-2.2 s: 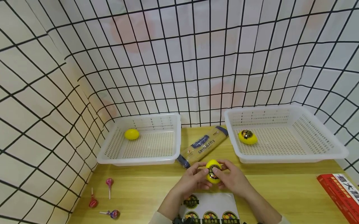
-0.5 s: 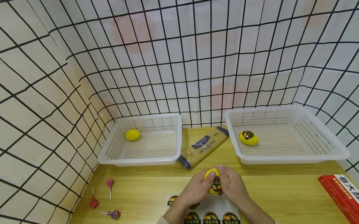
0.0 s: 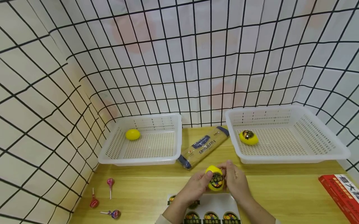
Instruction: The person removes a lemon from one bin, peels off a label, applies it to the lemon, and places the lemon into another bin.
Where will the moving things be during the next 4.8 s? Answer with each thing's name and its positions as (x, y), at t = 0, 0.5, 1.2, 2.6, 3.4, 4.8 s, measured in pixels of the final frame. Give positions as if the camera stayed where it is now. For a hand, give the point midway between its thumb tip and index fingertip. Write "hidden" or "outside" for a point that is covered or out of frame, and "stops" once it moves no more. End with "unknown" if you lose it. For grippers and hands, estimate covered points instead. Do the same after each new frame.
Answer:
yellow lemon: (215, 178) (214, 170) (219, 172) (211, 175) (214, 177) (209, 173)
left hand: (218, 172) (218, 168) (222, 171) (209, 164) (214, 167) (210, 167)
right hand: (224, 163) (223, 168) (221, 165) (213, 168) (220, 164) (292, 152)

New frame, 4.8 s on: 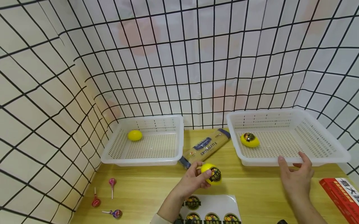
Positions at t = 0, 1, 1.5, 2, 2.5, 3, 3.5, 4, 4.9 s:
yellow lemon: (211, 174) (237, 146) (249, 140) (252, 145) (255, 153) stops
left hand: (212, 168) (240, 146) (253, 141) (257, 147) (253, 149) (228, 167) (183, 164) (142, 119) (139, 120)
right hand: (293, 154) (291, 154) (291, 155) (292, 156) (291, 156) (286, 156) (213, 171) (180, 148) (178, 148)

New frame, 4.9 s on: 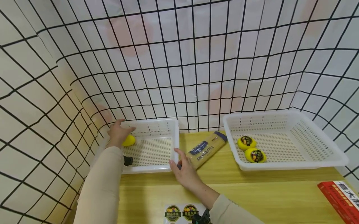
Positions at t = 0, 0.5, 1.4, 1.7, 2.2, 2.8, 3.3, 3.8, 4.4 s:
yellow lemon: (128, 141) (130, 139) (131, 140) (131, 136) (136, 132) (143, 150) (176, 192) (205, 179) (208, 182)
left hand: (132, 124) (137, 137) (135, 140) (137, 136) (143, 134) (152, 148) (188, 188) (213, 179) (198, 187)
right hand: (174, 153) (174, 153) (174, 153) (173, 153) (174, 153) (181, 176) (208, 208) (210, 212) (200, 212)

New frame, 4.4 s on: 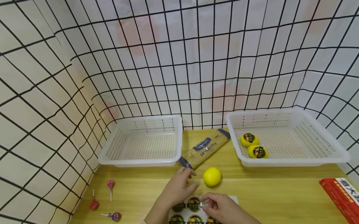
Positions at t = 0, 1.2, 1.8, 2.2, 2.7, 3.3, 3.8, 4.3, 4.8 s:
round black fruit label: (194, 204) (206, 204) (205, 193) (207, 188) (206, 190) (210, 177) (212, 172) stops
white sheet of labels: (203, 212) (216, 213) stops
left hand: (201, 181) (205, 204) (204, 201) (204, 192) (203, 192) (208, 173) (209, 168) stops
right hand: (203, 204) (208, 201) (212, 192) (213, 192) (214, 189) (216, 183) (218, 178) stops

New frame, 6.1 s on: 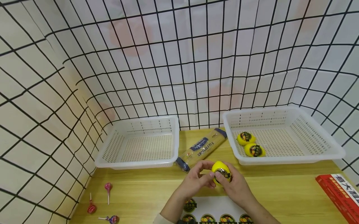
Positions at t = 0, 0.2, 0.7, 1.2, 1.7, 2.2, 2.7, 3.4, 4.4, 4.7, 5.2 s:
yellow lemon: (221, 172) (222, 173) (215, 177) (215, 178) (216, 181) (218, 172) (221, 177) (221, 178) (219, 182) (212, 176) (209, 173)
round black fruit label: (223, 175) (223, 176) (216, 180) (217, 182) (218, 183) (221, 173) (222, 178) (223, 178) (221, 178) (213, 173) (211, 170)
left hand: (217, 168) (218, 168) (226, 177) (223, 175) (218, 174) (221, 168) (222, 173) (219, 175) (222, 174) (214, 168) (214, 171)
right hand: (219, 166) (219, 166) (219, 169) (221, 168) (222, 168) (228, 163) (223, 169) (228, 167) (232, 165) (246, 168) (289, 156)

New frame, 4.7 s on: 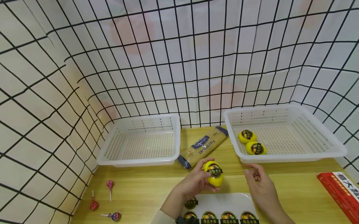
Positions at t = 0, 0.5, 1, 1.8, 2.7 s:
yellow lemon: (213, 174) (211, 171) (212, 169) (237, 136) (244, 134)
round black fruit label: (214, 170) (212, 168) (214, 166) (239, 134) (245, 132)
left hand: (215, 166) (216, 169) (215, 168) (241, 134) (249, 134)
right hand: (248, 166) (290, 154) stops

